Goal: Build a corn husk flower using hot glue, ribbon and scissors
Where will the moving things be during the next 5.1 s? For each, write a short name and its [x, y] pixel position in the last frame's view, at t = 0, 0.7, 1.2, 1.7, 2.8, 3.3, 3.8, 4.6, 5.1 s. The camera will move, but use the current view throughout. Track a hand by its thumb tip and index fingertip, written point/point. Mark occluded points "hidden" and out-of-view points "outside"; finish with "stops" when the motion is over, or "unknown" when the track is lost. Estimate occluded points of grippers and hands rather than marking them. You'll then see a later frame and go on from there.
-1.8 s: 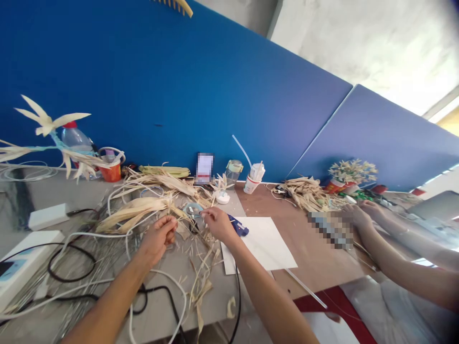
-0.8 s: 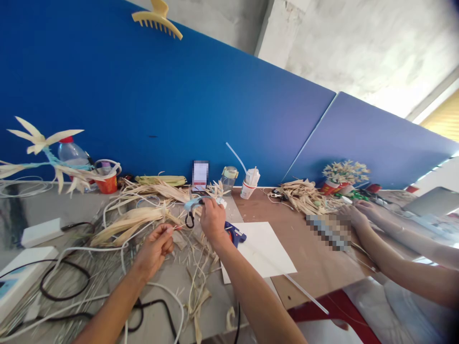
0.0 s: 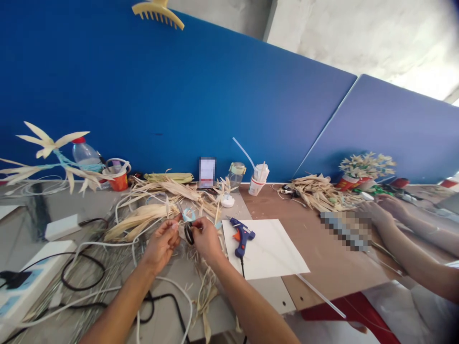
black-handled scissors: [189, 227] [197, 234] [192, 259] [215, 305] [181, 242] [192, 236] [197, 250] [194, 244] [197, 234]
light blue ribbon: [189, 215] [199, 221] [189, 230] [193, 248] [187, 228] [196, 258] [192, 231] [194, 233] [202, 257]
thin stem with corn husk tip: [179, 224] [181, 228] [169, 225] [170, 226] [176, 228] [178, 226] [179, 225] [181, 228] [182, 228]
left hand: [180, 225]/[177, 227] [183, 226]/[180, 228] [173, 219]/[168, 222] [175, 221]/[171, 224] [187, 228]/[183, 231] [181, 223]/[178, 227] [180, 222]/[177, 227] [183, 225]/[180, 231] [185, 226]/[181, 233]
right hand: [194, 227]/[191, 225] [199, 224]/[195, 223] [192, 256]/[185, 254] [216, 287]/[200, 302] [178, 257]/[184, 245] [188, 242]/[187, 225] [192, 255]/[190, 258] [190, 247]/[186, 246] [199, 238]/[202, 225]

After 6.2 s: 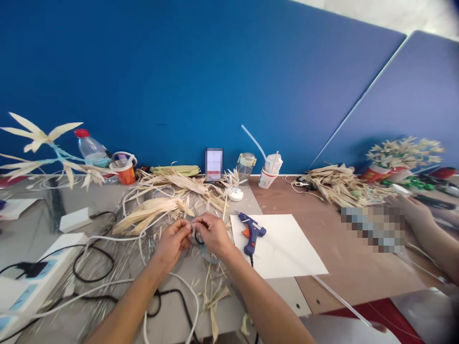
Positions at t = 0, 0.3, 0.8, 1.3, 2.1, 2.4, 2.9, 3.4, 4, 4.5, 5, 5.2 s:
right hand: [196, 225]/[190, 227] [196, 227]/[191, 219] [198, 225]/[195, 230] [200, 223]/[203, 232] [200, 221]/[197, 227] [200, 220]/[204, 233] [206, 216]/[203, 219] [200, 222]/[199, 229] [200, 221]/[206, 233] [209, 215]/[207, 225] [201, 227]/[194, 225] [199, 226]/[196, 229]

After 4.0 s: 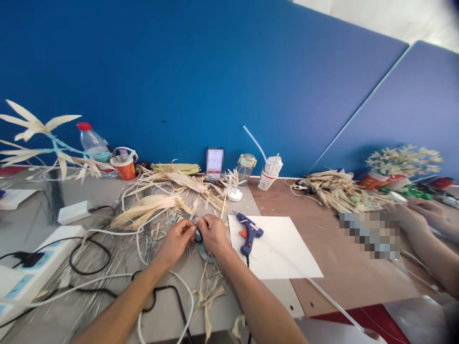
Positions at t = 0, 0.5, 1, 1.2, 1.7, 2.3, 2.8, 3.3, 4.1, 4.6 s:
thin stem with corn husk tip: [195, 224] [196, 223] [194, 223] [194, 224] [194, 223] [193, 223] [196, 218] [200, 219] [197, 215] [199, 215]
left hand: [197, 227]/[194, 234] [195, 225]/[191, 232] [195, 224]/[190, 231] [194, 224]/[191, 230] [194, 224]/[192, 229] [194, 224]/[193, 229] [189, 219]/[195, 223] [198, 226]/[200, 220] stops
right hand: [199, 219]/[204, 231] [208, 213]/[206, 223] [199, 225]/[192, 223] [197, 224]/[195, 227] [197, 222]/[197, 231] [195, 228]/[191, 226] [206, 216]/[206, 217] [206, 214]/[209, 215] [204, 215]/[207, 216] [209, 214]/[211, 205]

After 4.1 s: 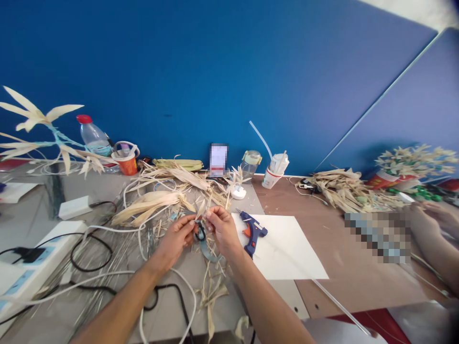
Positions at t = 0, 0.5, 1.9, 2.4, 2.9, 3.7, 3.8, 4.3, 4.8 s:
left hand: [199, 222]/[201, 219] [199, 222]/[201, 219] [200, 223]/[203, 223] [197, 223]/[198, 229] [198, 222]/[197, 228] [199, 223]/[199, 229] [199, 224]/[199, 231] stops
right hand: [207, 213]/[210, 214] [212, 212]/[214, 203] [204, 216]/[203, 218] [200, 218]/[201, 219] [198, 218]/[201, 219] [203, 216]/[202, 224] [203, 216]/[203, 224] [204, 220]/[198, 211] [202, 219]/[198, 223]

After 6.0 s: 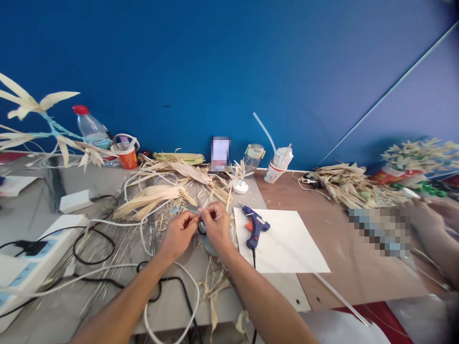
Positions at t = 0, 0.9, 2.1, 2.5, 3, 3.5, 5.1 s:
thin stem with corn husk tip: [203, 206] [202, 207] [202, 207] [202, 207] [202, 214] [201, 213] [194, 206]
left hand: [198, 219]/[198, 226] [201, 216]/[197, 225] [199, 215]/[199, 221] [199, 216]/[198, 222] [200, 220]/[196, 225] [199, 219]/[198, 225] [193, 214]/[191, 219]
right hand: [202, 208]/[207, 216] [200, 210]/[203, 216] [208, 205]/[208, 209] [209, 208]/[208, 205] [207, 214]/[201, 216] [206, 212]/[204, 216] [258, 225]/[261, 237]

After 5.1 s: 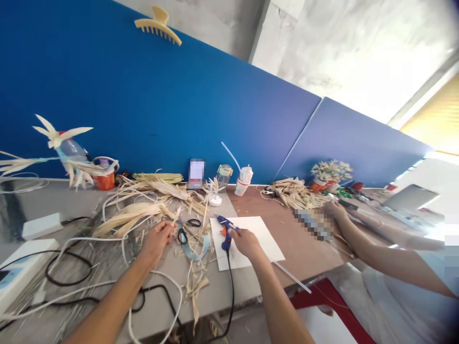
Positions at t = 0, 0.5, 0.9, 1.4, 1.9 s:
blue hot glue gun: [227, 229] [234, 220] [232, 209] [208, 216] [197, 227]
right hand: [230, 229]/[233, 240] [235, 223]/[232, 230] [239, 212]/[226, 209] [200, 229]/[195, 224] [194, 240]/[192, 235]

